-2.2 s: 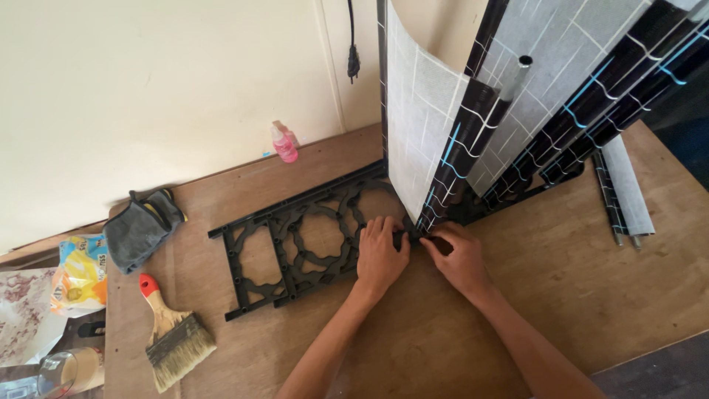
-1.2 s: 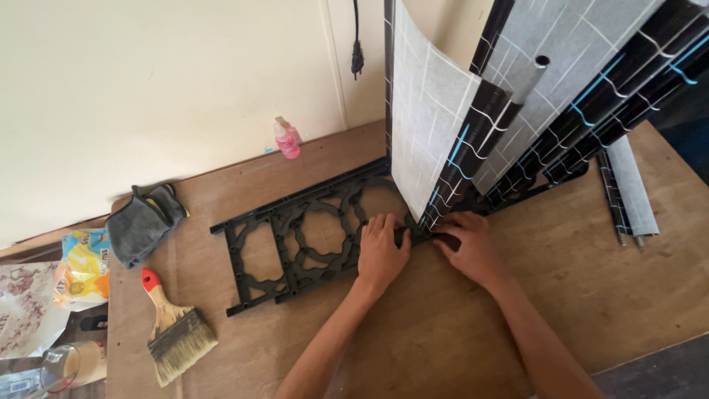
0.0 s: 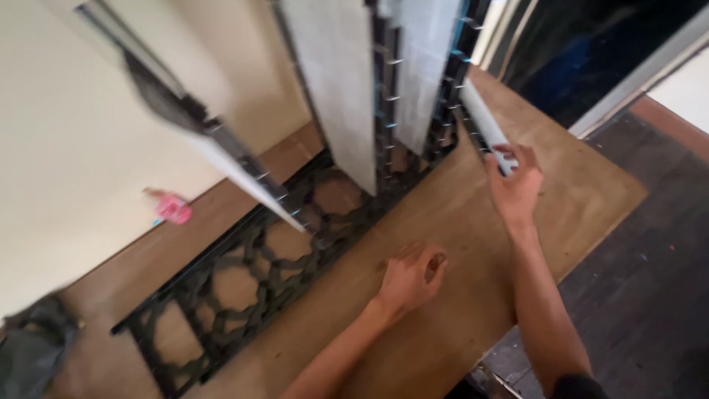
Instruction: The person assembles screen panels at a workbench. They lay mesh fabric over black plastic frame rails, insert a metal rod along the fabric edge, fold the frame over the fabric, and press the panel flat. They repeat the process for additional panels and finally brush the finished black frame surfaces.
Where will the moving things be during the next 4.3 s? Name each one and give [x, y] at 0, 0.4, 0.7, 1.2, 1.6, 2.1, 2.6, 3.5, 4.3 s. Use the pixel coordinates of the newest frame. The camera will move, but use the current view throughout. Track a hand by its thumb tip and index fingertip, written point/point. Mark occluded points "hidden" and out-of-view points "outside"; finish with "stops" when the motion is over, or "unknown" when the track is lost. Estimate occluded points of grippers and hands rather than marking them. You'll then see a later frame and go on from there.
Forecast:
black and grey patterned fabric panel with metal rods: [483, 124] [475, 110] [472, 109] [498, 144] [521, 220] [474, 267] [260, 356] [216, 345] [282, 295]
black plastic rack frame with attached fabric panels: [308, 233] [308, 233] [308, 233] [308, 233] [308, 233] [308, 233] [308, 233] [325, 227] [343, 214]
left hand: [444, 263]/[442, 255] [453, 252]/[453, 247] [444, 246]/[443, 241] [439, 247]/[437, 239] [427, 252]/[408, 224] [392, 291]/[376, 263] [288, 329]/[291, 318] [203, 337]/[211, 329] [263, 270]/[270, 271]
right hand: [492, 157]/[499, 150] [475, 153]/[500, 136] [483, 157]/[495, 147] [520, 194]/[528, 189] [570, 261]/[567, 252] [532, 282]/[532, 269] [365, 309]/[353, 295] [377, 238]/[375, 214] [412, 211]/[409, 202]

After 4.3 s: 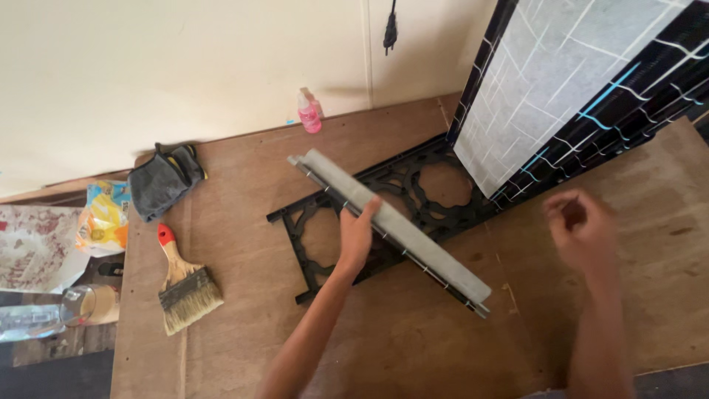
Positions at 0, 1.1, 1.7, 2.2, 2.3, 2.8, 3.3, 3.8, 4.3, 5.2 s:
black and grey patterned fabric panel with metal rods: [390, 227] [391, 223] [394, 215] [386, 207] [385, 206] [385, 219] [395, 206] [386, 216] [402, 225] [392, 221]
left hand: [376, 199]/[377, 204] [353, 188]/[350, 183] [352, 197]/[340, 187] [354, 205]/[321, 177] [354, 205]/[322, 177] [343, 205]/[317, 178] [356, 202]/[350, 175] [359, 203]/[348, 176] [396, 222]/[389, 187] [380, 205]/[348, 171]
right hand: [546, 214]/[546, 203] [404, 204]/[408, 172] [427, 203]/[424, 169] [375, 246]/[366, 215] [369, 253]/[366, 218] [411, 216]/[417, 179] [364, 265]/[365, 220] [393, 224]/[406, 181] [423, 201]/[432, 169] [425, 199]/[429, 172]

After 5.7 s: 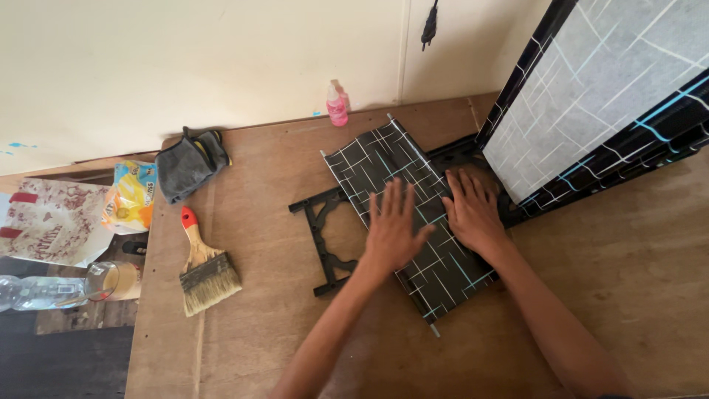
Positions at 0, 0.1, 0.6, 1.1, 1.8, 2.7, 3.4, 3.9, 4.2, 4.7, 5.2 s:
black and grey patterned fabric panel with metal rods: [421, 216] [418, 217] [418, 214] [414, 216] [408, 201] [408, 215] [411, 198] [414, 200] [412, 199] [387, 212] [424, 199]
left hand: [432, 226]/[407, 183] [418, 213]/[389, 175] [423, 217]/[395, 173] [410, 209]/[377, 174] [451, 242]/[424, 192] [358, 189]/[341, 196] [354, 187]/[347, 201] [367, 176]/[369, 188] [345, 179]/[367, 184] [366, 188]/[375, 181] [368, 185]/[372, 177]
right hand: [445, 198]/[452, 171] [445, 199]/[451, 172] [445, 198]/[451, 172] [445, 199]/[451, 172] [445, 199]/[452, 172] [446, 198]/[453, 173] [401, 235]/[402, 207] [401, 245]/[400, 222] [408, 234]/[407, 218] [403, 244]/[396, 231] [461, 191]/[452, 185]

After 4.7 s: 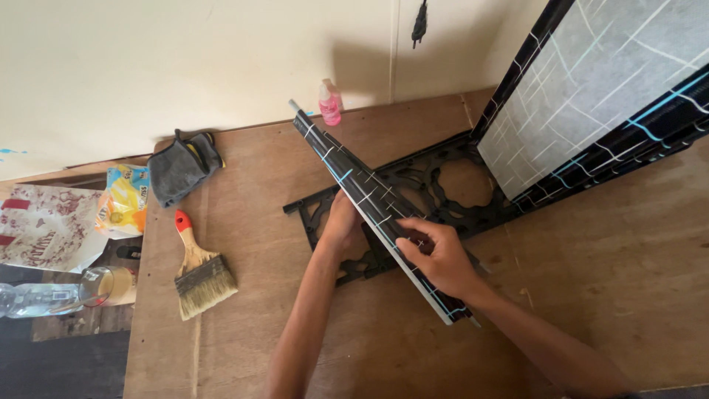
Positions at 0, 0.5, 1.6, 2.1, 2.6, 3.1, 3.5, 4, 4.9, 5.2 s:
black and grey patterned fabric panel with metal rods: [382, 211] [420, 197] [413, 191] [402, 183] [400, 177] [396, 177] [402, 156] [424, 128] [479, 89] [484, 89]
left hand: [362, 187]/[370, 179] [363, 184]/[367, 175] [367, 209]/[368, 195] [360, 208]/[355, 185] [365, 223]/[363, 196] [365, 224]/[367, 207] [359, 222]/[356, 203] [363, 191]/[359, 180] [397, 123]/[395, 103] [412, 118]/[409, 99]
right hand: [398, 242]/[392, 229] [456, 187]/[447, 182] [461, 182]/[453, 178] [457, 185]/[453, 181] [458, 183]/[454, 181] [453, 186]/[452, 184] [457, 190]/[460, 187] [473, 184]/[480, 186] [494, 182]/[497, 167] [496, 181]/[502, 170]

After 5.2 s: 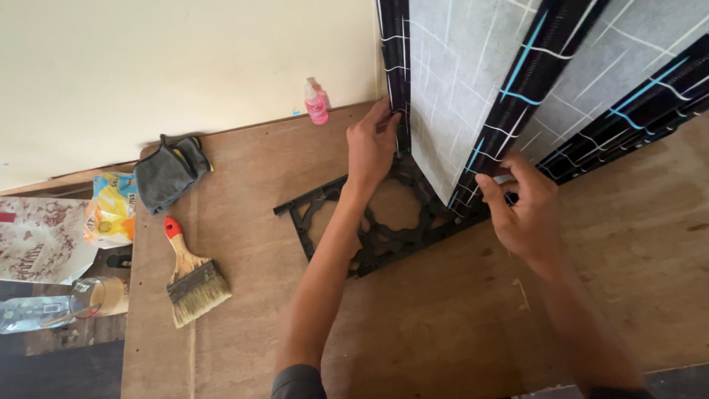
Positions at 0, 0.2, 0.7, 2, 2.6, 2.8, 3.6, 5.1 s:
black and grey patterned fabric panel with metal rods: [465, 83] [463, 82] [462, 85] [454, 93] [469, 96] [468, 92] [476, 93] [490, 95]
black plastic rack frame with attached fabric panels: [479, 202] [479, 202] [479, 202] [479, 202] [464, 218] [463, 218] [485, 199] [467, 204]
left hand: [397, 115]/[393, 95] [399, 115]/[396, 96] [400, 119]/[398, 99] [406, 152]/[378, 118] [444, 235]/[438, 225] [446, 234]/[438, 228] [443, 237]/[439, 229] [440, 242]/[438, 232]
right hand: [479, 174]/[485, 162] [476, 174]/[482, 161] [472, 176]/[475, 168] [462, 187]/[466, 170] [463, 197]/[469, 182] [461, 199]/[468, 189] [467, 232]/[461, 220] [443, 235]/[453, 227]

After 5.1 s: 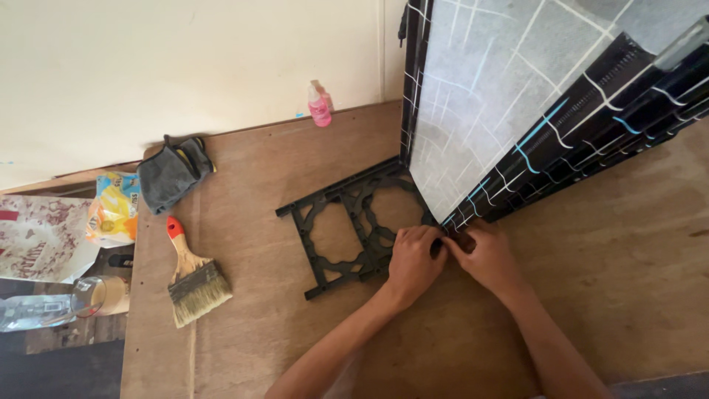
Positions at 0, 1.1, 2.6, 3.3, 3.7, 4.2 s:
left hand: [442, 246]/[440, 237] [441, 248]/[438, 237] [443, 249]/[437, 237] [443, 249]/[439, 235] [435, 246]/[439, 235] [391, 149]/[376, 122]

